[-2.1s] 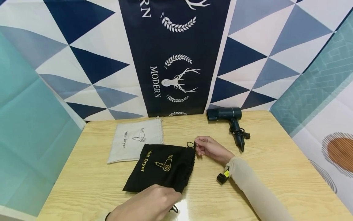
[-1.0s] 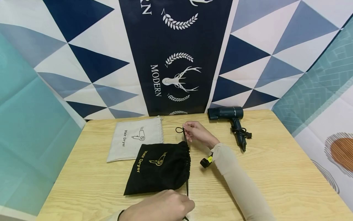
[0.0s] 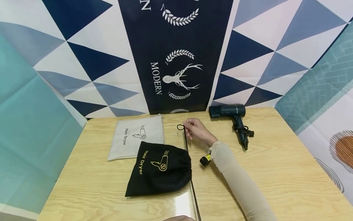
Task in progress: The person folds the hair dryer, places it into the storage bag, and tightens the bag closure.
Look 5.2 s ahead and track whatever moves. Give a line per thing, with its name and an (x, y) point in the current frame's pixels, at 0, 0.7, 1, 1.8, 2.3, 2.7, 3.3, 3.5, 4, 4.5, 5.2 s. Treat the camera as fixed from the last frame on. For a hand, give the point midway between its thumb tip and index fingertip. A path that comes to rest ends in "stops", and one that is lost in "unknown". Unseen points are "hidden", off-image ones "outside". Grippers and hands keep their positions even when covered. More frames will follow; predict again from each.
black drawstring bag with gold print: (159, 169) (159, 165) (161, 173) (161, 171) (162, 172) (154, 179) (126, 189) (116, 188) (109, 185) (103, 183) (103, 183)
left hand: outside (188, 195) (172, 158) (181, 157) (180, 169) (172, 175) (145, 184) (137, 181) (130, 174) (157, 150) (174, 140)
right hand: (190, 126) (180, 129) (169, 141) (177, 139) (184, 137) (198, 137) (245, 117) (245, 120) (247, 124) (244, 127) (247, 129)

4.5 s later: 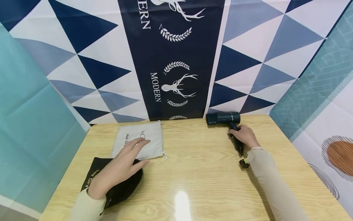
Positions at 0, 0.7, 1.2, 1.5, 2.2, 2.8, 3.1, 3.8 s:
dark teal folding hair dryer: (229, 122) (230, 123) (215, 120) (206, 122) (183, 139) (178, 139) (169, 133) (180, 140)
left hand: (155, 151) (171, 142) (177, 137) (178, 131) (181, 131) (182, 132) (173, 125) (185, 134)
right hand: (238, 132) (240, 134) (228, 129) (221, 131) (201, 146) (204, 140) (207, 141) (198, 153)

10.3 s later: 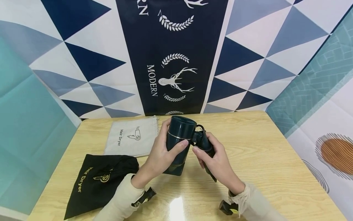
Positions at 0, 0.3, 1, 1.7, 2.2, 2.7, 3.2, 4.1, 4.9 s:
dark teal folding hair dryer: (185, 143) (186, 144) (184, 150) (185, 153) (186, 155) (180, 149) (171, 141) (181, 149) (197, 160)
left hand: (188, 130) (189, 130) (183, 136) (184, 139) (185, 140) (178, 134) (166, 127) (178, 138) (166, 138)
right hand: (201, 144) (203, 143) (198, 144) (198, 144) (199, 146) (198, 140) (200, 145) (204, 155) (220, 164)

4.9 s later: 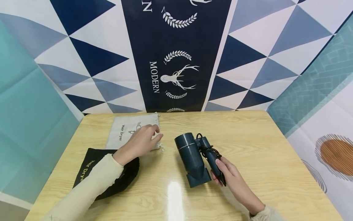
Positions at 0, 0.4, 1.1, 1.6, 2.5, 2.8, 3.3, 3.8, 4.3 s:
dark teal folding hair dryer: (197, 157) (197, 160) (199, 162) (197, 164) (191, 159) (182, 156) (174, 150) (173, 149) (170, 153)
light gray drawstring bag: (133, 133) (133, 133) (135, 133) (137, 133) (140, 134) (140, 135) (140, 136) stops
left hand: (167, 135) (166, 134) (166, 135) (164, 131) (162, 128) (162, 128) (163, 132) (168, 133) (173, 135)
right hand: (220, 161) (221, 164) (222, 167) (221, 168) (214, 161) (205, 155) (197, 147) (195, 144) (186, 147)

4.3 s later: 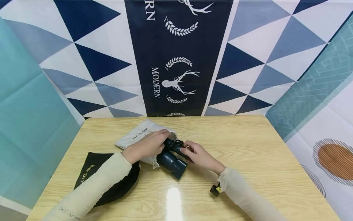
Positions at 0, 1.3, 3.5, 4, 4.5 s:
light gray drawstring bag: (145, 140) (147, 139) (151, 142) stops
left hand: (174, 139) (178, 141) (181, 140) (188, 149) (187, 153)
right hand: (187, 151) (182, 146) (175, 139) unknown

